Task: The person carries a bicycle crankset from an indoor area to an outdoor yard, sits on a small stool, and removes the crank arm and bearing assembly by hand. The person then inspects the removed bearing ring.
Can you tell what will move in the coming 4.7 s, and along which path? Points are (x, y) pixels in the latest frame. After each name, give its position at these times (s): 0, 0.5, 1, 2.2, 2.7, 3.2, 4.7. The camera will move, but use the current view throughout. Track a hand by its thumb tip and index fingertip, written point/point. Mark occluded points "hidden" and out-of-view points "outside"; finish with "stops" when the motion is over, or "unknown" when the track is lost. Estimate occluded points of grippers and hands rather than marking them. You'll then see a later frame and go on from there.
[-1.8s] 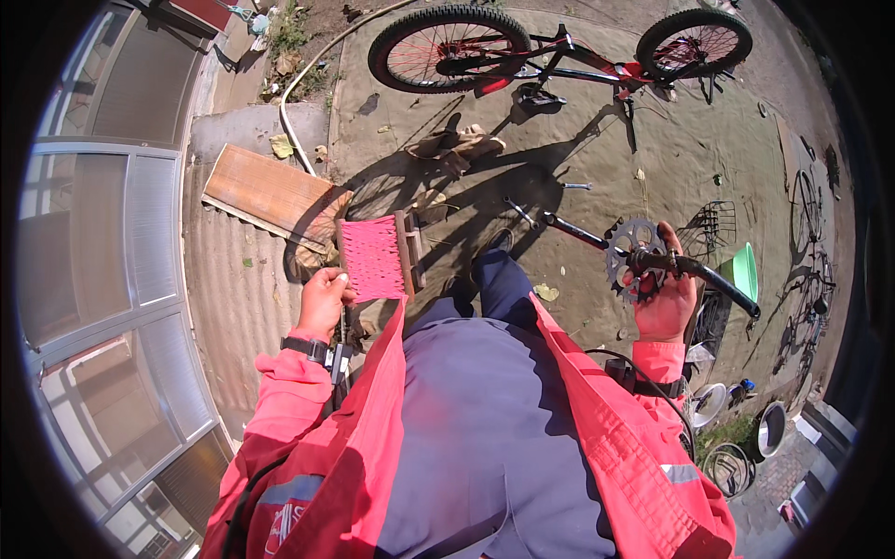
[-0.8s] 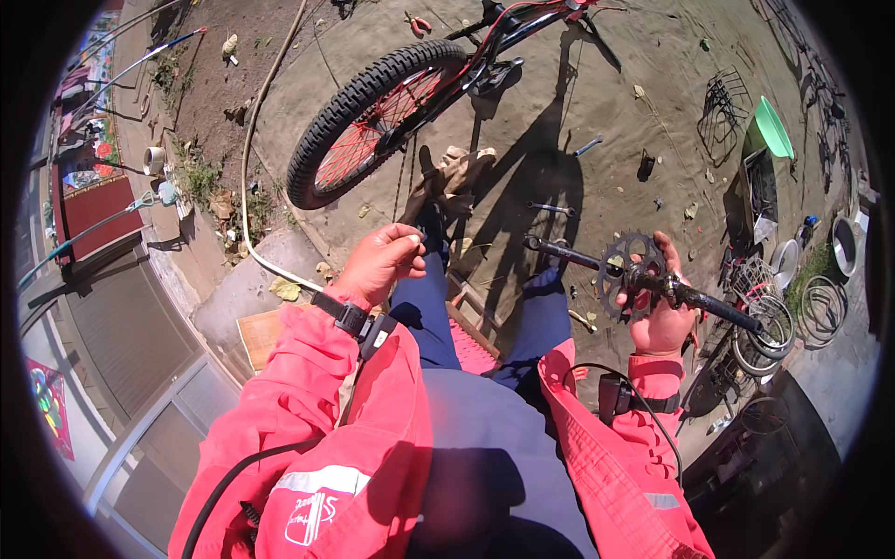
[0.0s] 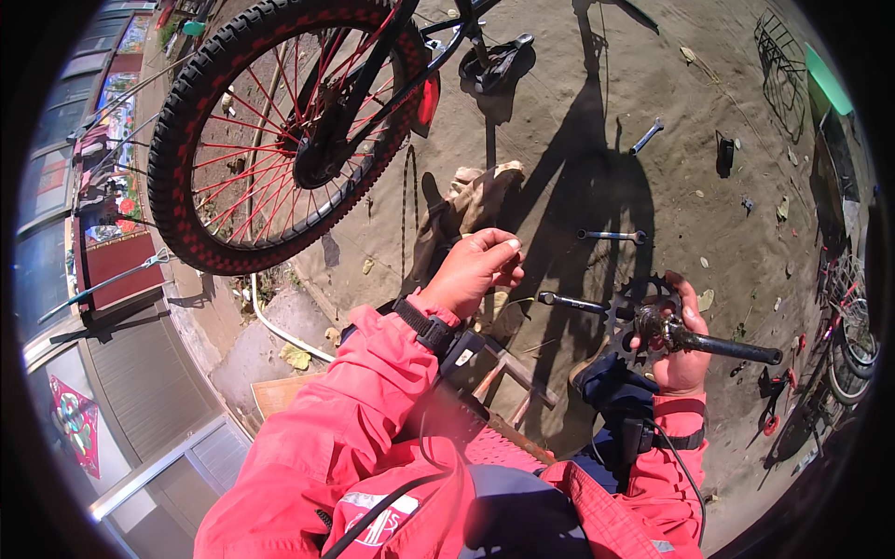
black bicycle crankset with chainring: (649, 321) (654, 299) (663, 310) (666, 330) (659, 344) (651, 342) (641, 345)
metal ball bearing ring: (673, 334) (678, 304) (686, 305) (699, 357) (690, 373) (680, 370) (673, 364)
left hand: (514, 241)/(517, 244) (532, 215)/(535, 215) (504, 253)/(506, 248) (494, 416)/(496, 403) (487, 413)/(488, 406) (488, 413)/(488, 408) (481, 381)/(481, 373)
right hand: (690, 307)/(671, 271) (697, 293)/(680, 257) (704, 312)/(691, 278) (717, 321)/(693, 278) (706, 341)/(690, 298) (700, 339)/(682, 297) (693, 344)/(673, 303)

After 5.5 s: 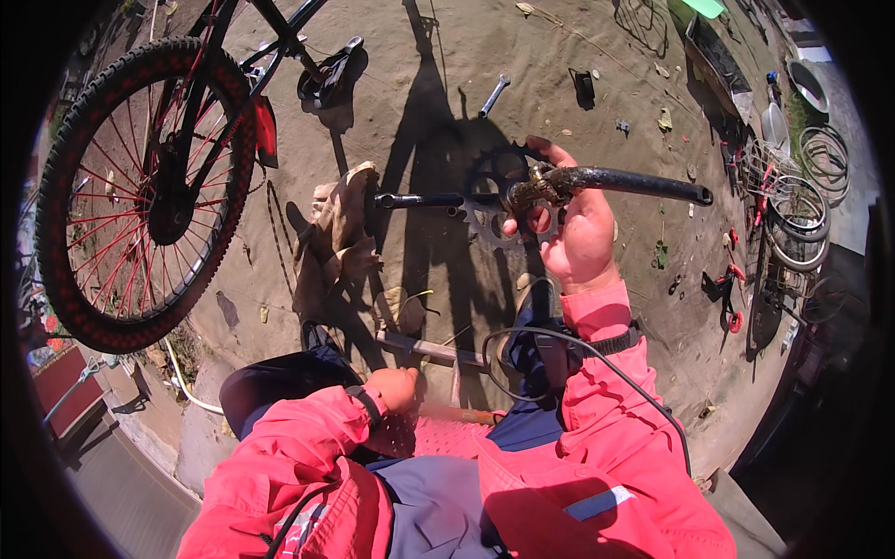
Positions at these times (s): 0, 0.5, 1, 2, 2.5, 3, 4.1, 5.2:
folding stool with pink woven seat: (441, 419) (437, 392) (440, 396) (432, 391) (428, 394) (416, 396) stops
black bicycle crankset with chainring: (517, 198) (547, 181) (565, 187) (584, 186) (588, 186) (586, 186) (492, 232) (434, 251)
metal ball bearing ring: (545, 186) (566, 152) (579, 147) (605, 140) (611, 142) (607, 141) (489, 229) (413, 249)
left hand: (410, 393)/(405, 382) (412, 345)/(404, 339) (413, 335)/(403, 336) (409, 329)/(402, 328) (410, 328)/(403, 326) (408, 293)/(411, 293) (499, 305)/(457, 226) (400, 303)/(377, 250)
right hand: (575, 163)/(533, 142) (603, 161)/(568, 135) (626, 172)/(596, 140) (644, 176)/(615, 140) (649, 178)/(622, 146) (646, 175)/(616, 147) (548, 201)/(514, 171) (466, 210)/(436, 191)

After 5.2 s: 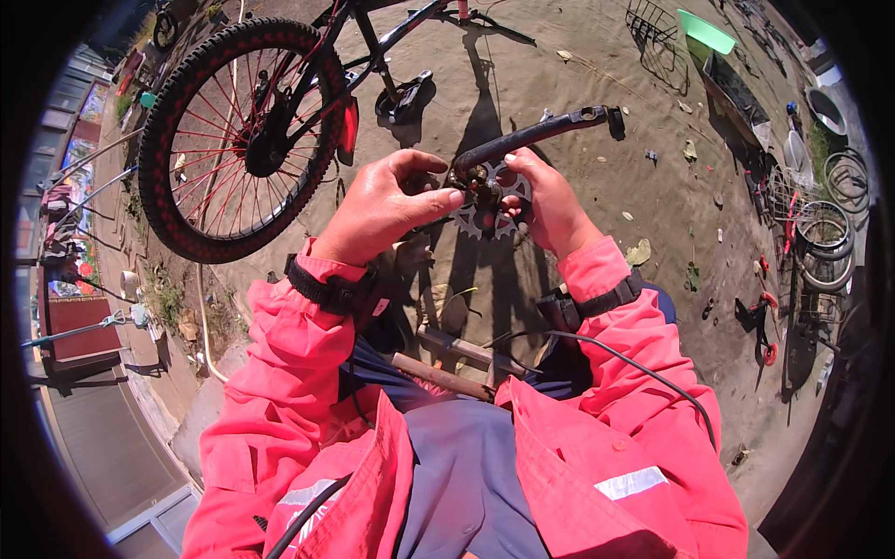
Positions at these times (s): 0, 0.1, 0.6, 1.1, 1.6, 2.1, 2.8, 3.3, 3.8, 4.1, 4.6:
black bicycle crankset with chainring: (485, 193) (481, 196) (459, 194) (425, 185) (416, 176) (411, 176) (424, 184) (430, 186) (419, 185) (424, 194) (429, 209)
metal ball bearing ring: (470, 177) (467, 179) (481, 180) (460, 208) (452, 204) (447, 204) (440, 197) (436, 200) stops
left hand: (458, 196)/(443, 175) (451, 200)/(437, 176) (404, 195)/(403, 185) (451, 231)/(452, 198) (451, 224)/(449, 194) (451, 219)/(449, 198) (447, 215)/(438, 189) (444, 218)/(431, 191) stops
right hand: (511, 158)/(490, 148) (510, 159)/(490, 150) (516, 156)/(505, 165) (495, 171)/(476, 171) (487, 170)/(467, 173) (484, 172)/(465, 174) (485, 178)/(471, 184) (481, 182)/(471, 188) (475, 185)/(463, 202) (471, 191)/(467, 205) (472, 203)/(474, 209)

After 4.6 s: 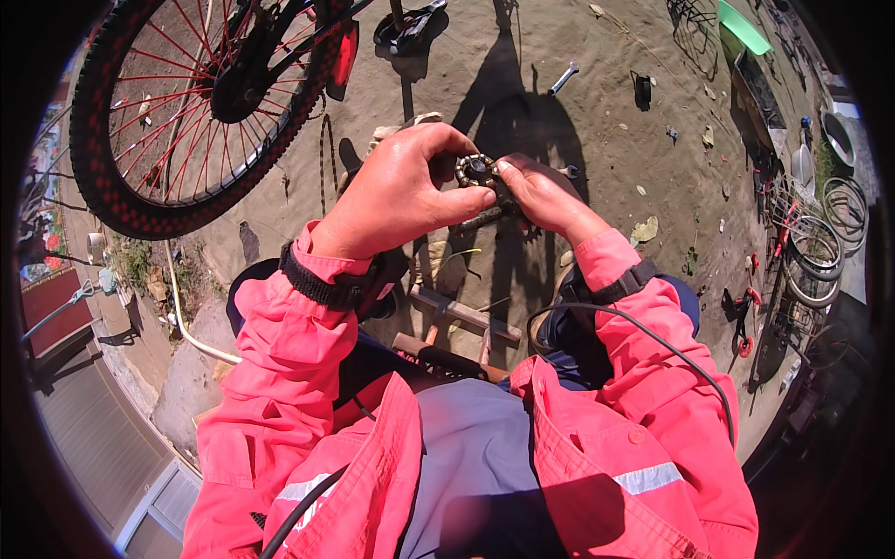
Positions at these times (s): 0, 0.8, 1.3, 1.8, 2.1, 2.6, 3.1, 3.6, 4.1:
metal ball bearing ring: (477, 172) (417, 144) (407, 145) (408, 146) (413, 143) (448, 148) (497, 192) (504, 206) (507, 212)
left hand: (487, 197)/(468, 157) (432, 163)/(415, 128) (423, 160)/(403, 128) (423, 161)/(406, 135) (425, 160)/(410, 130) (458, 174)/(441, 132) (497, 225)/(498, 170) (499, 235)/(504, 180) (503, 248)/(508, 186)
right hand: (501, 165)/(497, 169) (511, 194)/(512, 205) (512, 208)/(512, 228) (511, 202)/(505, 224) (523, 186)/(535, 203) (534, 118)/(501, 132) (540, 164)/(480, 191) (544, 176)/(485, 197) (546, 185)/(475, 216)

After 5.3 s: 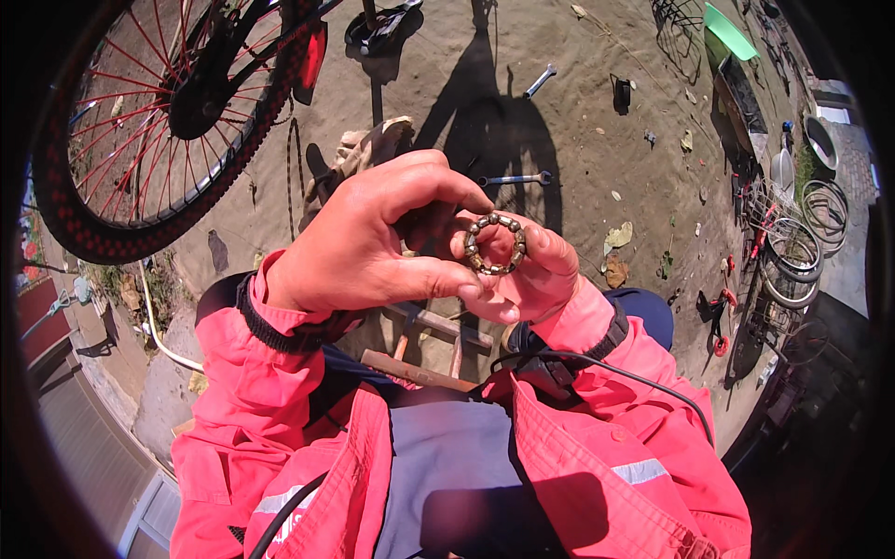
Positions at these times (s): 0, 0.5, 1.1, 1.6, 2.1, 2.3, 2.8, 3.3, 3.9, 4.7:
metal ball bearing ring: (495, 245) (521, 208) (530, 153) (535, 150) (537, 158) (549, 162) (665, 219) (707, 317) (696, 328) (691, 324)
left hand: (473, 296)/(475, 208) (406, 172)/(445, 139) (403, 155)/(420, 150) (408, 172)/(428, 155) (412, 161)/(424, 149) (412, 161)/(426, 149) (497, 228)/(509, 189) (671, 362)/(700, 348) (670, 376)/(696, 368) (654, 369)/(689, 357)
right hand: (542, 217)/(450, 234) (564, 190)/(480, 208) (569, 148)/(505, 149) (574, 145)/(512, 140) (576, 160)/(510, 140) (595, 174)/(519, 138) (699, 264)/(632, 149) (707, 342)/(682, 231) (691, 352)/(664, 244) (697, 352)/(665, 244)

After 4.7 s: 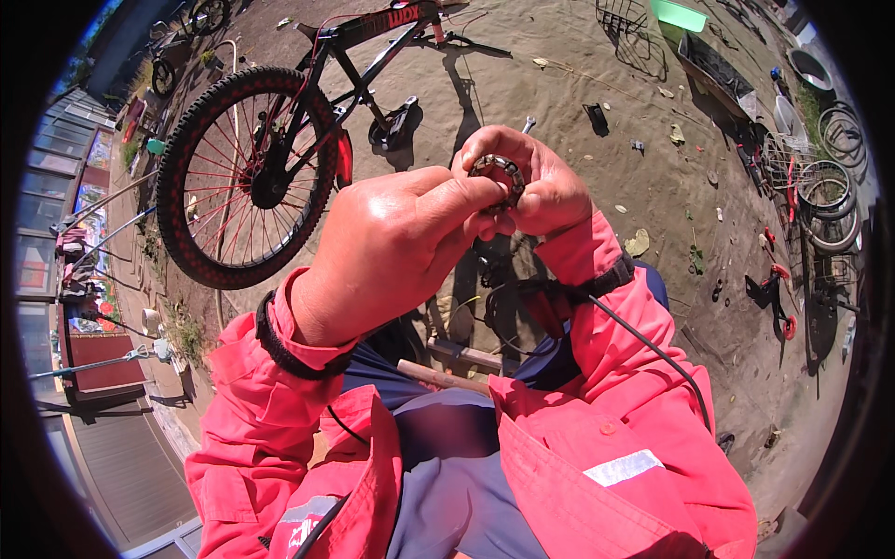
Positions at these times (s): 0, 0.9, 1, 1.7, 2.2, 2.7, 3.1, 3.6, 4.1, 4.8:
metal ball bearing ring: (495, 183) (500, 181) (500, 182) (499, 184) (507, 170) (528, 155) (531, 152) (529, 152) (527, 153) (485, 161)
left hand: (482, 221)/(492, 198) (476, 213)/(490, 197) (478, 214)/(488, 197) (484, 222)/(485, 203) (479, 205)/(486, 178) (435, 208)/(446, 181) (412, 218)/(418, 175) (410, 207)/(428, 190) (411, 210)/(425, 193) (420, 192)/(433, 182)
right hand: (523, 203)/(460, 154) (534, 199)/(463, 155) (531, 199)/(463, 154) (525, 200)/(461, 155) (538, 184)/(468, 139) (568, 170)/(494, 131) (574, 167)/(500, 126) (568, 166)/(500, 127) (566, 167)/(496, 127) (518, 161)/(462, 146)

